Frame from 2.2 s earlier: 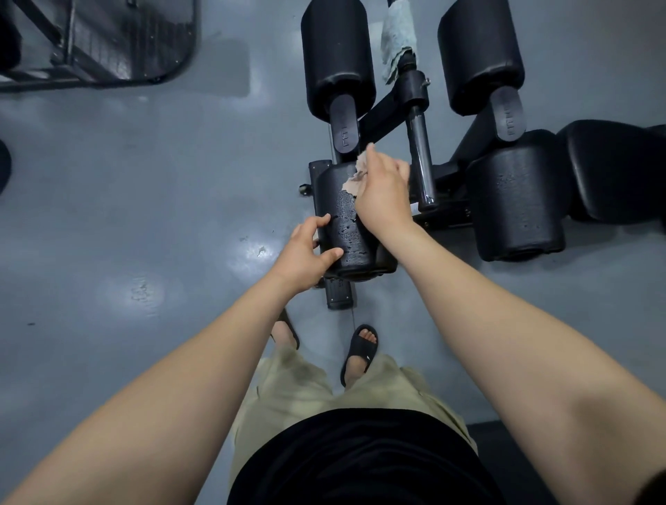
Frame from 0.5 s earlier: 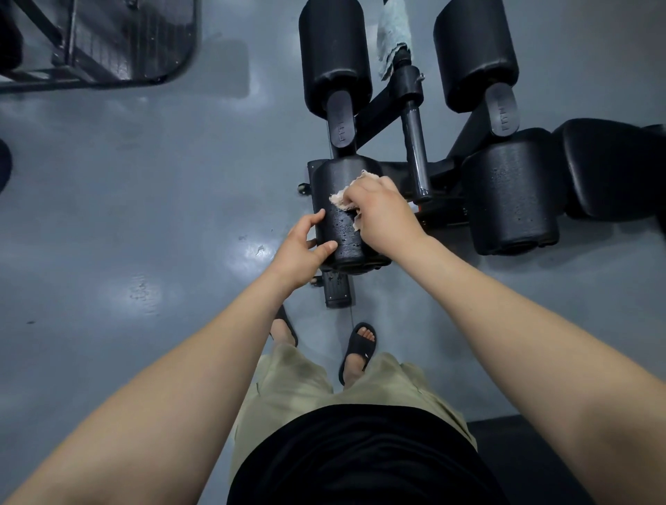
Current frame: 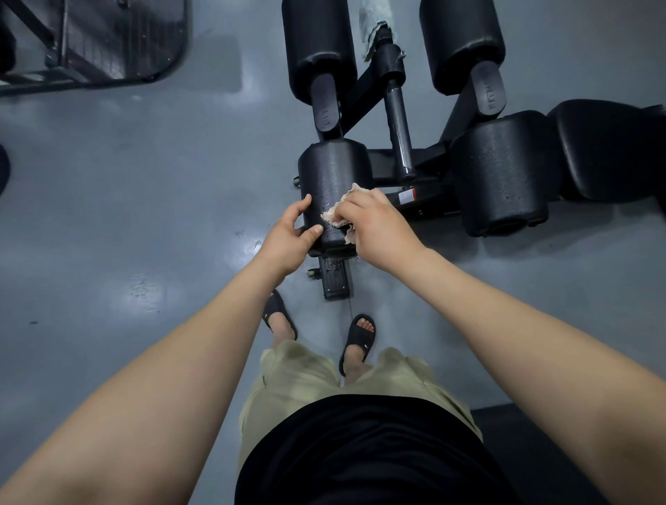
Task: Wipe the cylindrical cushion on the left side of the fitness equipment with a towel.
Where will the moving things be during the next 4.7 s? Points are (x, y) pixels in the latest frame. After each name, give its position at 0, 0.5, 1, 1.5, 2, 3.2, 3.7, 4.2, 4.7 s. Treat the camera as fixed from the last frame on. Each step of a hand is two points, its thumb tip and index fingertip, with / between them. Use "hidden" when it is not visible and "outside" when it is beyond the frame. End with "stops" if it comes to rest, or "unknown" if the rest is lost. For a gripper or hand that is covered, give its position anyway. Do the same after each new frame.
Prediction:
small beige towel: (339, 212) (352, 259) (354, 220) (331, 194) (321, 170) (308, 147) (321, 129) (330, 157) (336, 193)
left hand: (316, 229)/(309, 200) (321, 229)/(313, 198) (319, 227)/(311, 198) (316, 228)/(311, 200) (317, 226)/(309, 199) (324, 222)/(311, 194) (329, 224)/(314, 225) (341, 227)/(319, 228) (335, 243)/(320, 224)
right hand: (357, 232)/(341, 223) (370, 260)/(359, 258) (377, 228)/(360, 202) (341, 192)/(344, 178) (330, 177)/(333, 164) (323, 148)/(319, 134) (325, 127)/(321, 119) (347, 147)/(313, 126) (362, 187)/(312, 182)

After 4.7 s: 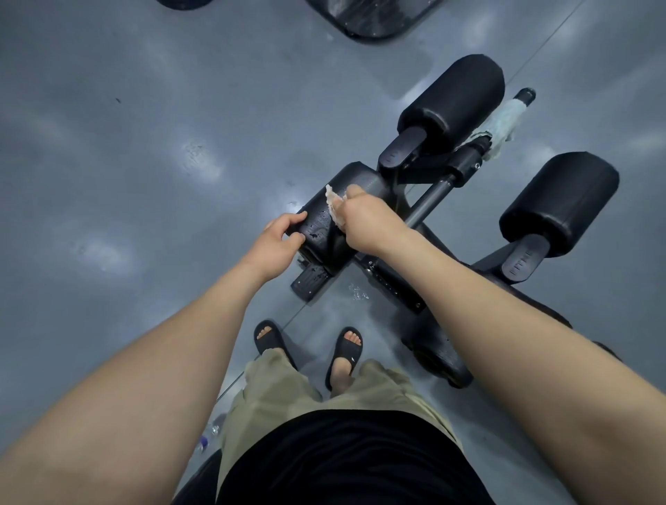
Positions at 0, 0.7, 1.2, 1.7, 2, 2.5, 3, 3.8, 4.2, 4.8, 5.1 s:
small beige towel: (335, 206) (307, 227) (316, 227) (364, 180) (366, 184) (351, 173) (322, 204) (346, 202) (336, 190) (319, 212) (310, 224)
left hand: (300, 236)/(307, 215) (297, 237)/(295, 219) (281, 241)/(294, 219) (310, 241)/(300, 224) (312, 244)/(302, 226) (314, 246)/(303, 227) (312, 249)/(301, 225) (301, 241)/(296, 222) (306, 248)/(299, 228) (293, 233)/(292, 217) (290, 233)/(294, 224)
right hand: (355, 221)/(330, 183) (325, 243)/(300, 210) (326, 228)/(326, 226) (381, 168)/(365, 159) (366, 186)/(367, 194) (372, 182)/(366, 188) (342, 212)/(331, 216) (357, 201)/(345, 193) (351, 200)/(340, 201) (332, 231)/(319, 216) (316, 243)/(307, 229)

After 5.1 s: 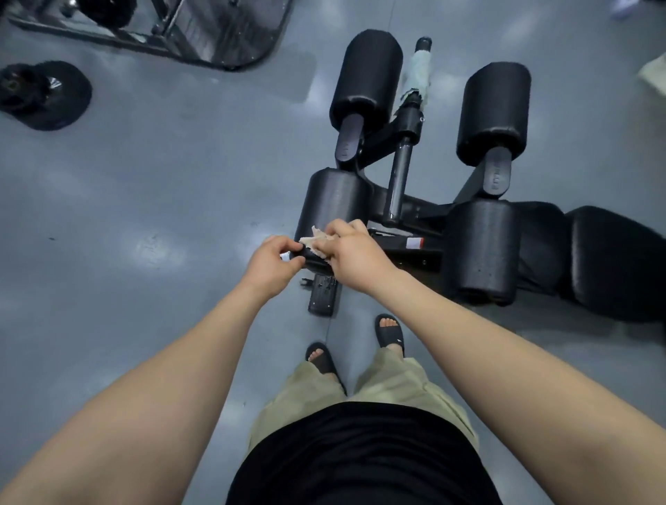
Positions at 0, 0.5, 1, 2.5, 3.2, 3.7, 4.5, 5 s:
small beige towel: (315, 243) (315, 252) (318, 217) (315, 228) (330, 202) (305, 249) (319, 232) (320, 249)
left hand: (301, 260)/(300, 250) (283, 259)/(294, 244) (293, 254)/(299, 240) (304, 258)/(301, 239) (307, 266)/(310, 243) (301, 262)/(295, 237) (294, 261)/(303, 248) (318, 254)/(321, 234)
right hand: (330, 255)/(315, 248) (330, 262)/(312, 255) (332, 232)/(319, 221) (333, 243)/(317, 233) (338, 218)/(331, 208) (327, 260)/(309, 253) (341, 248)/(324, 239) (335, 249)/(329, 242)

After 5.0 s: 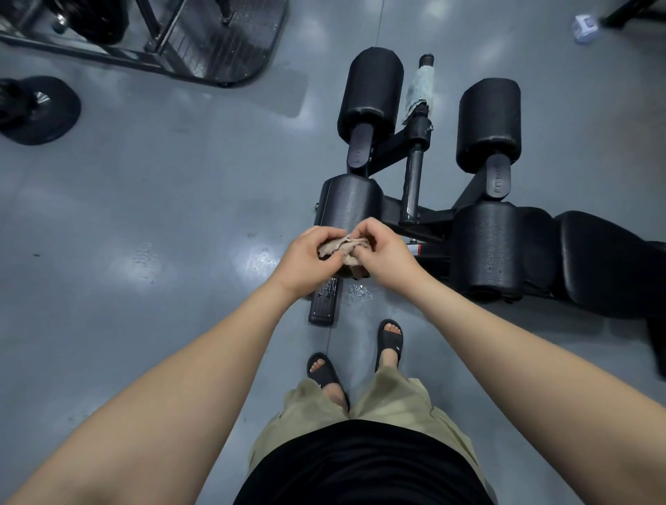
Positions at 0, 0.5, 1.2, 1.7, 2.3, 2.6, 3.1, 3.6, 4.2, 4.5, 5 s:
small beige towel: (344, 249) (335, 228) (334, 223) (345, 203) (344, 251) (339, 260) (358, 257) (334, 220) (334, 263) (319, 238) (347, 233)
left hand: (343, 253)/(345, 235) (332, 230)/(318, 227) (319, 222)/(321, 196) (333, 200)/(334, 187) (325, 246)/(333, 238) (322, 260)/(331, 251) (345, 256)/(353, 247) (317, 220)/(325, 210) (315, 264)/(325, 259) (301, 239)/(311, 232) (327, 231)/(334, 225)
right hand: (358, 249)/(354, 241) (340, 221)/(348, 213) (346, 220)/(353, 216) (357, 203)/(360, 195) (358, 255)/(353, 244) (356, 267)/(350, 256) (373, 266)/(372, 260) (354, 219)/(347, 210) (354, 269)/(353, 267) (337, 229)/(331, 226) (366, 235)/(363, 226)

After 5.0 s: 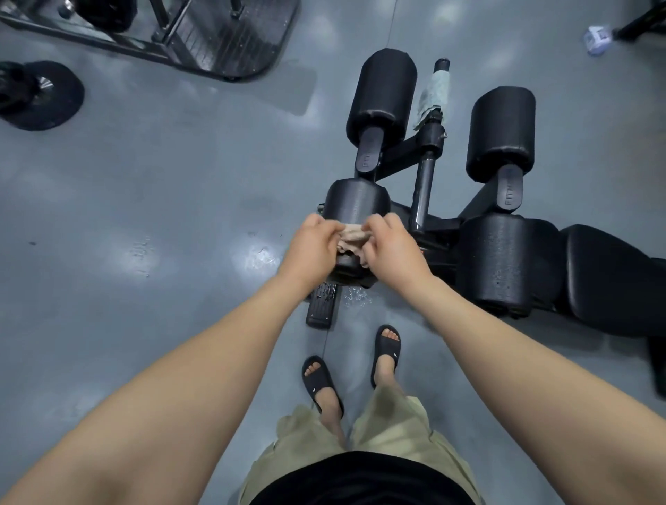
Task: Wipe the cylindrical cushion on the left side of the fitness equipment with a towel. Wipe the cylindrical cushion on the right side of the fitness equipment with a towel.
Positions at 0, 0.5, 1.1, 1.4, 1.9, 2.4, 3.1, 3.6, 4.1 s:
small beige towel: (353, 241) (364, 251) (431, 167) (430, 191) (419, 244) (413, 145) (427, 58) (407, 41) (389, 42)
left hand: (332, 238)/(339, 231) (344, 247)/(352, 243) (415, 168)/(423, 168) (409, 192)/(417, 192) (396, 243)/(399, 242) (392, 130)/(384, 108) (390, 32)/(396, 43) (393, 108)/(358, 106) (389, 112)/(355, 107)
right hand: (373, 243)/(370, 234) (385, 259)/(382, 254) (456, 171)/(447, 170) (448, 202)/(454, 201) (443, 251)/(438, 245) (436, 136)/(451, 145) (429, 54)/(431, 45) (410, 37)/(412, 35) (394, 40)/(394, 40)

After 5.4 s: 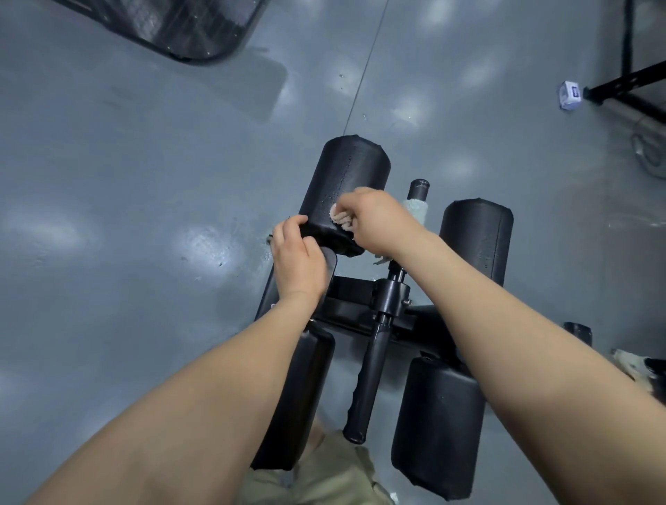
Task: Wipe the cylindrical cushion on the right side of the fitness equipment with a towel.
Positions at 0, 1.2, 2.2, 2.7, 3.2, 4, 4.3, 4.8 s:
small beige towel: (341, 216) (363, 140) (340, 217) (357, 199) (366, 143) (341, 207) (336, 222) (353, 188)
left hand: (301, 241)/(305, 221) (334, 231)/(308, 215) (301, 241)/(307, 215) (312, 229)/(313, 216) (323, 228)/(317, 216) (306, 232)/(309, 219) (302, 238)/(308, 218) (303, 241)/(309, 219)
right hand: (360, 219)/(342, 214) (373, 150)/(363, 148) (360, 219)/(342, 214) (379, 211)/(366, 206) (378, 148)/(369, 143) (358, 213)/(341, 203) (356, 228)/(337, 218) (355, 171)/(358, 167)

